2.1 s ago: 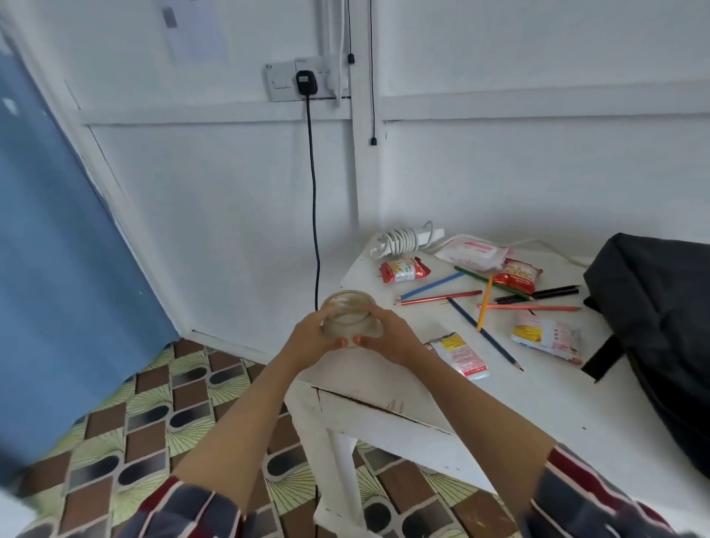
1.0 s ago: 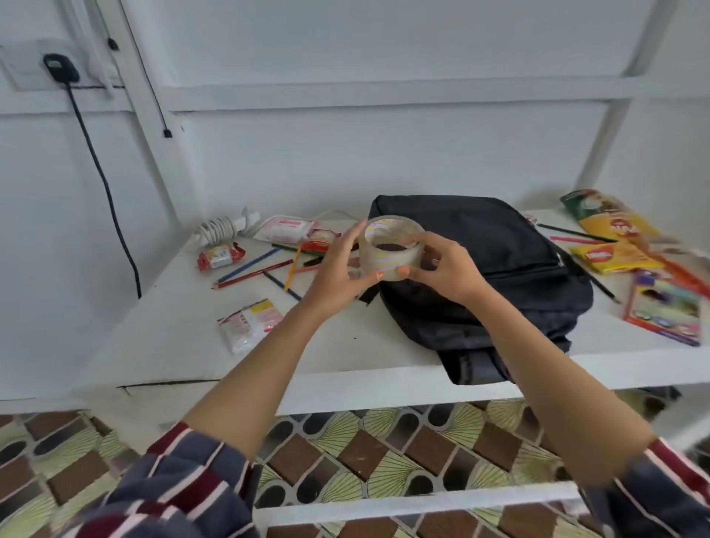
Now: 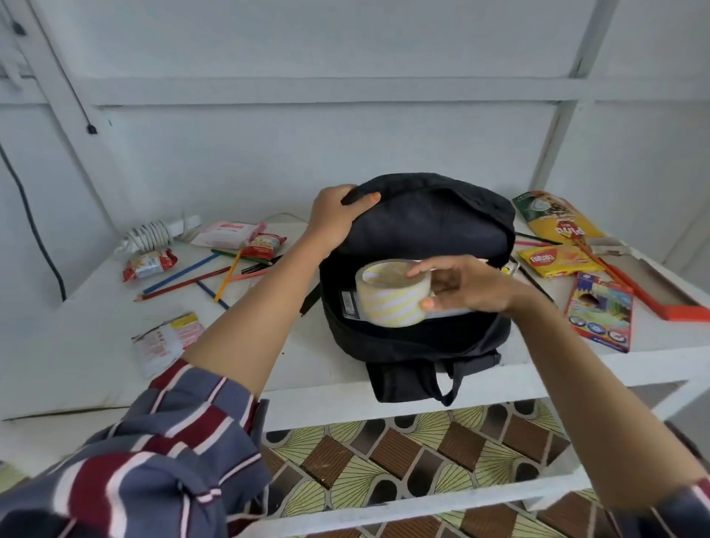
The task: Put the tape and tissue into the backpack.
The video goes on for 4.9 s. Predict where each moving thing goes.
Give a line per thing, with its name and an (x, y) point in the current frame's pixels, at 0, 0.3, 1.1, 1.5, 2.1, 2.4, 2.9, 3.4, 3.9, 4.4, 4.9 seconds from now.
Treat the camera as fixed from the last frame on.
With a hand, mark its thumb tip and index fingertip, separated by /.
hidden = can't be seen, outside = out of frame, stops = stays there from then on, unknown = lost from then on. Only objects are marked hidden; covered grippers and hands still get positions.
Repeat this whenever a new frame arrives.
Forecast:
roll of clear tape: (393, 293) (367, 273) (356, 271) (351, 269) (355, 257) (356, 253) (354, 251) hidden hidden hidden hidden
left hand: (375, 195)/(366, 210) (377, 191)/(373, 196) (371, 196)/(370, 184) (366, 204)/(384, 201) (367, 226)/(389, 196) (365, 219)/(376, 233) (364, 219)/(385, 221) (355, 289)/(375, 283) (335, 257)/(338, 242) (206, 239)/(206, 225) (203, 228)/(201, 222)
right hand: (422, 309)/(407, 282) (369, 284)/(377, 264) (358, 300)/(353, 257) (348, 289)/(352, 262) (338, 282)/(349, 252) (340, 271)/(349, 247) (341, 274)/(347, 259) (365, 295)/(357, 274) (334, 259)/(323, 241) (240, 243)/(242, 229) (238, 227)/(242, 218)

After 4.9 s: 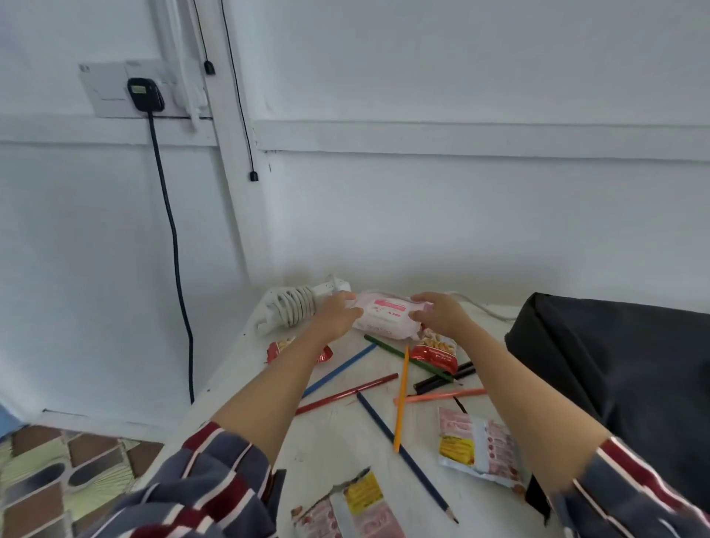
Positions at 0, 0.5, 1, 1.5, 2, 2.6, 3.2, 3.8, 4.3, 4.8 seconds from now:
black backpack: (627, 388) (627, 388) (627, 388) (627, 388) (627, 388) (627, 388) (600, 417) (608, 424) (616, 421) (628, 422)
pink and white tissue pack: (387, 315) (389, 316) (396, 313) (483, 349) outside outside outside outside outside outside
left hand: (362, 309)/(355, 296) (367, 313)/(360, 303) (379, 315)/(372, 291) (459, 362)/(444, 310) outside/(667, 428) outside outside outside outside outside
right hand: (409, 316)/(409, 300) (407, 321)/(404, 307) (428, 313)/(420, 292) (521, 368)/(517, 313) outside outside outside outside outside outside

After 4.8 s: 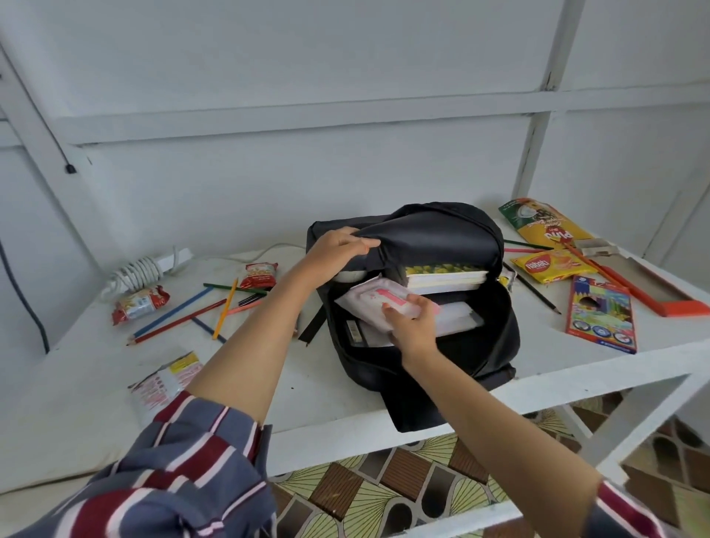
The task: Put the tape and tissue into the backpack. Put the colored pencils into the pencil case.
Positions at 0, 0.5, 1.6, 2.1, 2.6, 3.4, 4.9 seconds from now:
black backpack: (414, 302) (414, 303) (414, 304) (415, 302) (414, 307) (416, 308) (540, 277)
pink and white tissue pack: (383, 303) (367, 297) (362, 285) (362, 284) (362, 287) hidden hidden
left hand: (367, 246)/(384, 242) (362, 254)/(382, 240) (362, 252)/(382, 242) (362, 253)/(382, 243) (366, 256)/(384, 254) (424, 322)/(417, 316) (641, 302)/(579, 264)
right hand: (384, 303)/(401, 295) (379, 321)/(380, 304) (358, 320)/(352, 289) (355, 318)/(350, 295) (402, 309)/(380, 294) (466, 322)/(455, 296) (663, 275)/(652, 273)

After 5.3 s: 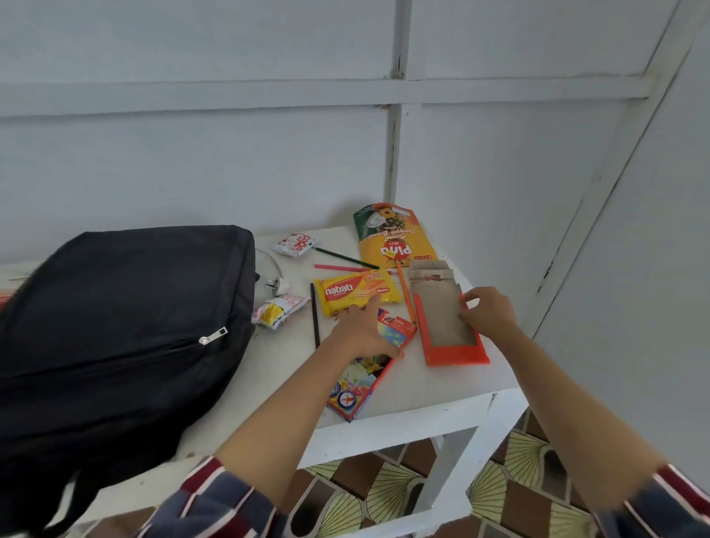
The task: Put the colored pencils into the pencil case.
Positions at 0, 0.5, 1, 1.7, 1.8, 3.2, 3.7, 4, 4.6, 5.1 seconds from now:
printed colored pencil box sleeve: (367, 367) (362, 360) (350, 350) (349, 346) (349, 347) (385, 349) (393, 352) (411, 355) (451, 332) (455, 354)
orange cardboard pencil box tray: (445, 315) (456, 292) (417, 238) (413, 254) (413, 253) (381, 249) (401, 255) (421, 265) (446, 255) (440, 277)
left hand: (403, 356)/(378, 292) (399, 345)/(370, 281) (390, 331)/(354, 284) (385, 335)/(356, 286) (386, 337)/(359, 286) (370, 284)/(358, 262) (386, 282)/(376, 255) (402, 282)/(397, 275) (426, 276)/(422, 270) (418, 295)/(407, 287)
right hand: (467, 312)/(463, 300) (476, 291)/(472, 265) (426, 255)/(439, 239) (421, 266)/(432, 251) (421, 266)/(431, 249) (423, 255)/(410, 252) (441, 263)/(429, 255) (460, 269)/(445, 277) (473, 259)/(470, 263) (460, 285)/(459, 293)

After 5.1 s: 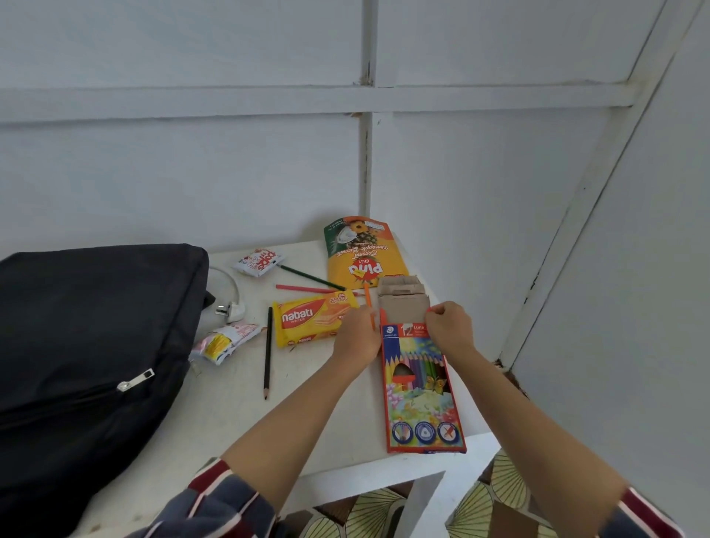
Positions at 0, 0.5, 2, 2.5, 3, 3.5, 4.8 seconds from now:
black colored pencil: (268, 353) (268, 353) (260, 357) (258, 369) (268, 365) (342, 273) (381, 295)
orange colored pencil: (368, 300) (368, 300) (366, 308) (364, 310) (372, 310) (422, 271) (408, 305)
left hand: (383, 322)/(372, 312) (377, 319)/(371, 306) (267, 352)/(278, 351) (270, 353)/(279, 351) (280, 355)/(289, 349) (346, 260)/(362, 253) (380, 291)/(390, 280)
right hand: (429, 310)/(428, 318) (422, 320)/(427, 316) (364, 298)/(379, 314) (365, 300)/(378, 313) (368, 304)/(377, 306) (420, 280)/(428, 246) (400, 343)/(394, 302)

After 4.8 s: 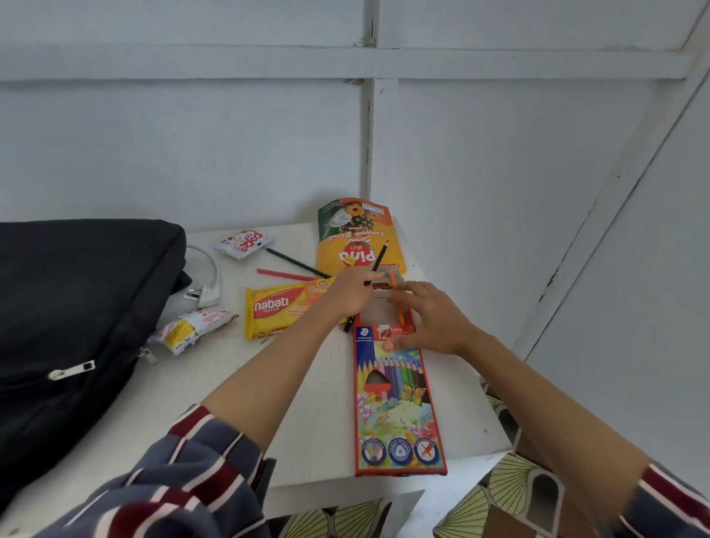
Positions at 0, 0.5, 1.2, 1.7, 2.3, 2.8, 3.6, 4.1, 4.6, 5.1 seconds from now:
printed colored pencil box sleeve: (396, 397) (397, 398) (394, 400) (394, 402) (394, 400) (394, 400) (412, 399) stops
black colored pencil: (366, 286) (375, 288) (387, 285) (391, 307) (400, 309) stops
orange colored pencil: (397, 300) (407, 315) stops
pink colored pencil: (291, 275) (291, 275) (291, 275) (291, 275) (291, 275) (291, 275) (291, 275) (305, 280) (304, 259) (316, 224)
dark green colored pencil: (297, 263) (297, 263) (297, 263) (297, 263) (297, 263) (297, 263) (297, 263) (287, 258) (304, 236) (376, 219)
left hand: (368, 282)/(381, 269) (380, 281)/(384, 264) (398, 288)/(394, 272) (404, 300)/(396, 289) (401, 315)/(400, 299) (400, 302)/(403, 293) (289, 265)/(296, 258) (290, 277)/(295, 271) (272, 261)/(276, 261) (296, 242)/(310, 223)
right hand: (382, 343)/(383, 295) (379, 341)/(387, 287) (375, 344)/(395, 282) (378, 339)/(393, 283) (376, 339)/(387, 290) (377, 340)/(390, 298) (321, 253)/(323, 245) (292, 260)/(297, 256) (298, 232)/(303, 235) (372, 219)/(378, 222)

